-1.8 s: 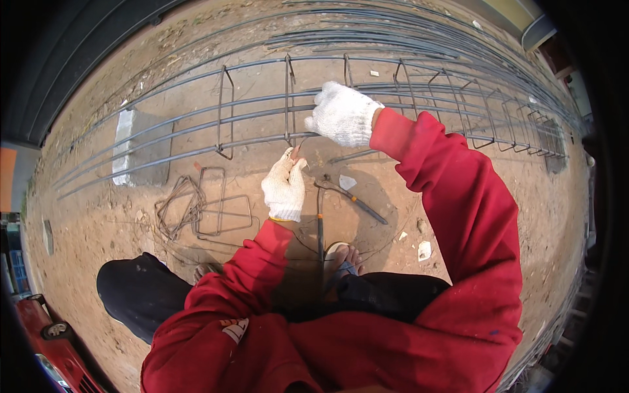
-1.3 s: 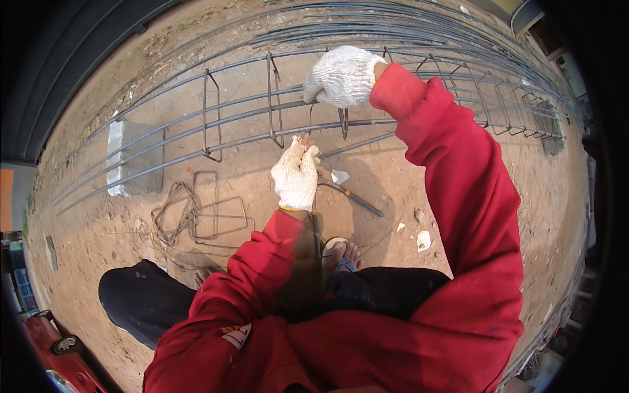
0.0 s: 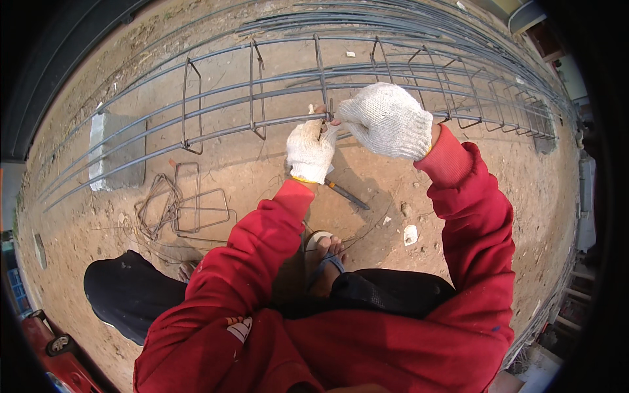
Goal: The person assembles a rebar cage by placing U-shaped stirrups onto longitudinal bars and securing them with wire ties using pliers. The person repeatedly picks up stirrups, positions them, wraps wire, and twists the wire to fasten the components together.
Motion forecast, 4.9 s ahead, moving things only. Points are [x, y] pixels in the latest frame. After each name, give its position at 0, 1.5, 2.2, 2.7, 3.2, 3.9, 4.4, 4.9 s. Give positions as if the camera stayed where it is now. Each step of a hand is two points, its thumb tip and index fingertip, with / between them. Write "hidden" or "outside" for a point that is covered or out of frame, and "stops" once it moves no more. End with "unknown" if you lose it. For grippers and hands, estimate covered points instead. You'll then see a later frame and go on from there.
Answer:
length of thin tie wire: [325, 120] [327, 119] [329, 115] [332, 114] [332, 130] [333, 133] [314, 162] [303, 164]
left hand: [335, 126]/[322, 108] [336, 122]/[321, 132] [337, 126]/[328, 129] [337, 127]/[325, 133] [326, 137]/[324, 130] [331, 140]/[324, 144] [320, 108]/[323, 107] [323, 116]/[343, 112]
right hand: [351, 126]/[345, 119] [348, 116]/[354, 106] [356, 111]/[355, 107] [349, 105]/[351, 100] [334, 128]/[342, 129] [337, 143]/[343, 138] [329, 123]/[328, 115] [332, 109]/[327, 95]

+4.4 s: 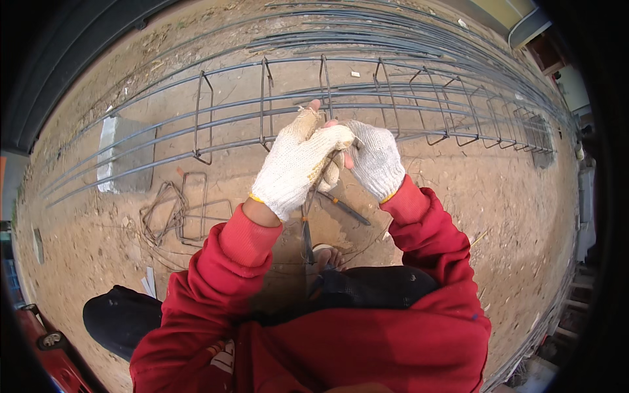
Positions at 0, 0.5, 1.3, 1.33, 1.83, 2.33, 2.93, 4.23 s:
pliers with grey and orange handles: [322, 208] [322, 208] [322, 208] [322, 208] [322, 208] [322, 208] [343, 210] [362, 177]
length of thin tie wire: [319, 177] [309, 179] [303, 167] [278, 185] [329, 146] [272, 174] [283, 208] [335, 180]
left hand: [327, 127]/[330, 126] [328, 134]/[348, 130] [307, 139]/[315, 146] [306, 139]/[316, 145] [337, 152]/[340, 161] [270, 166]/[269, 174] [324, 226]/[309, 198] [381, 181]/[384, 175]
right hand: [335, 141]/[334, 133] [338, 128]/[334, 115] [353, 141]/[345, 134] [350, 152]/[343, 144] [312, 181]/[292, 170] [299, 225]/[287, 213] [360, 224]/[372, 221] [359, 190]/[374, 184]

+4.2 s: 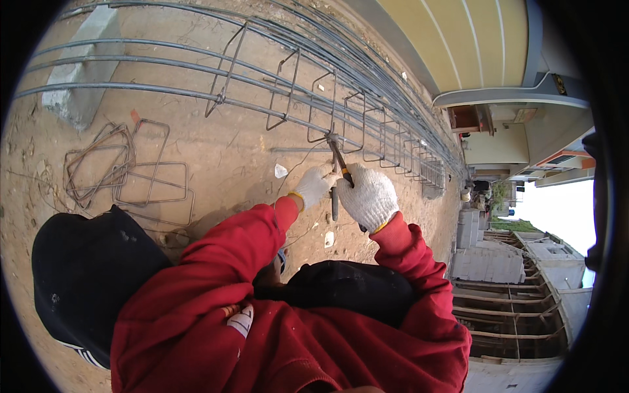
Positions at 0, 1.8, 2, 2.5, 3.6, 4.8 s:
pliers with grey and orange handles: [340, 172] [337, 183] [341, 183] [346, 187] [346, 188] [352, 187]
length of thin tie wire: [293, 169] [381, 175] [392, 164] [407, 128] hidden hidden
left hand: [337, 179]/[336, 175] [343, 160]/[344, 149] [346, 158]/[347, 154] [352, 158]/[357, 163] [355, 165]/[356, 161] [356, 156]/[366, 159]
right hand: [344, 181]/[350, 179] [342, 199]/[323, 195] [350, 194]/[333, 193] [333, 214]/[359, 194] [353, 198]/[347, 200] [345, 214]/[354, 210]

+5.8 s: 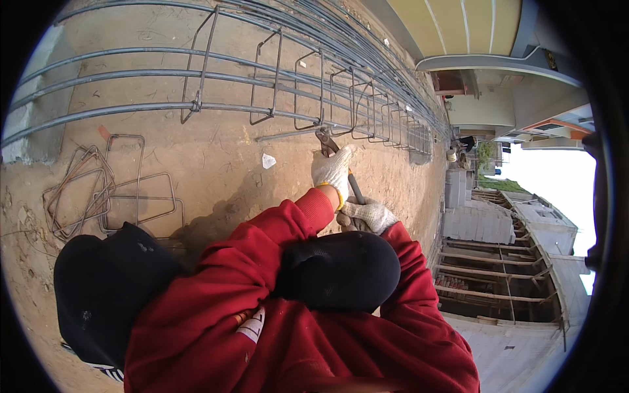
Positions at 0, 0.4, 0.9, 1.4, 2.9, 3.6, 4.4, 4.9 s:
pliers with grey and orange handles: [344, 169] [337, 190] [308, 176] [303, 180] [302, 192] stops
length of thin tie wire: hidden [340, 155] [263, 185] [236, 195] [307, 177] [298, 173] [296, 138] [337, 115]
left hand: [347, 148]/[342, 150] [336, 172]/[326, 177] [320, 215]/[315, 203] [278, 178]/[271, 170] [297, 189]/[293, 184] [295, 187]/[289, 183] [298, 160]/[291, 150] [325, 131]/[322, 130]
right hand: [347, 205]/[338, 210] [344, 212]/[338, 220] [325, 188]/[332, 179] [327, 185]/[329, 184] [328, 179]/[322, 172] [313, 128]/[309, 136] [318, 131]/[318, 136] [359, 115]/[359, 112]

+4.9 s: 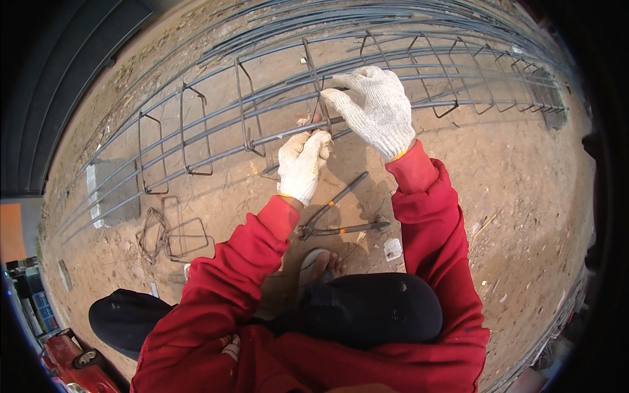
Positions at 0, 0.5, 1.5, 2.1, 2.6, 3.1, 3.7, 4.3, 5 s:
length of thin tie wire: [317, 108] [326, 112] [328, 115] [334, 130] [332, 129] [332, 122] [333, 112] [332, 113] [330, 143]
left hand: [323, 136]/[325, 134] [336, 136]/[339, 137] [339, 127]/[337, 139] [338, 133]/[337, 142] [338, 133]/[344, 134] [338, 129]/[342, 137] [342, 134]/[343, 139] [341, 135]/[338, 136] [335, 151]/[327, 149]
right hand: [336, 94]/[345, 87] [322, 91]/[328, 93] [329, 89]/[327, 82] [363, 162]/[346, 149] [374, 151]/[351, 135] [349, 122]/[353, 111] [343, 116]/[334, 110] [342, 112]/[341, 104] [340, 144]/[347, 140]

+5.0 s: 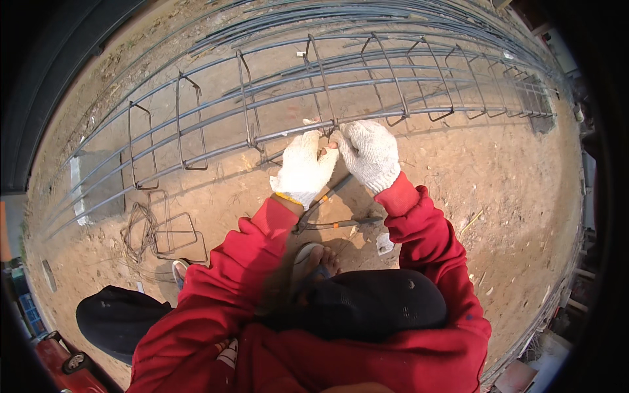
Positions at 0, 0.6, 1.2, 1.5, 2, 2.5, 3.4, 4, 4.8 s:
pliers with grey and orange handles: [330, 213] [330, 213] [330, 213] [330, 213] [330, 213] [330, 213] [350, 221] [378, 167] [363, 153]
length of thin tie wire: [329, 138] [340, 148] [378, 190] [393, 160] [360, 131] [350, 145] [335, 165] [379, 198] [386, 179]
left hand: [334, 146]/[325, 143] [319, 147]/[339, 147] [332, 128]/[350, 126] [336, 131]/[348, 131] [312, 135]/[329, 133] [354, 122]/[358, 133] [305, 167]/[311, 168] [346, 132]/[349, 136] [344, 127]/[334, 138]
right hand: [339, 140]/[346, 135] [343, 143]/[347, 129] [350, 127]/[361, 128] [351, 93]/[363, 93] [371, 143]/[378, 141] [317, 174]/[319, 169] [368, 223]/[377, 214] [422, 190]/[414, 157] [398, 148]/[392, 120]

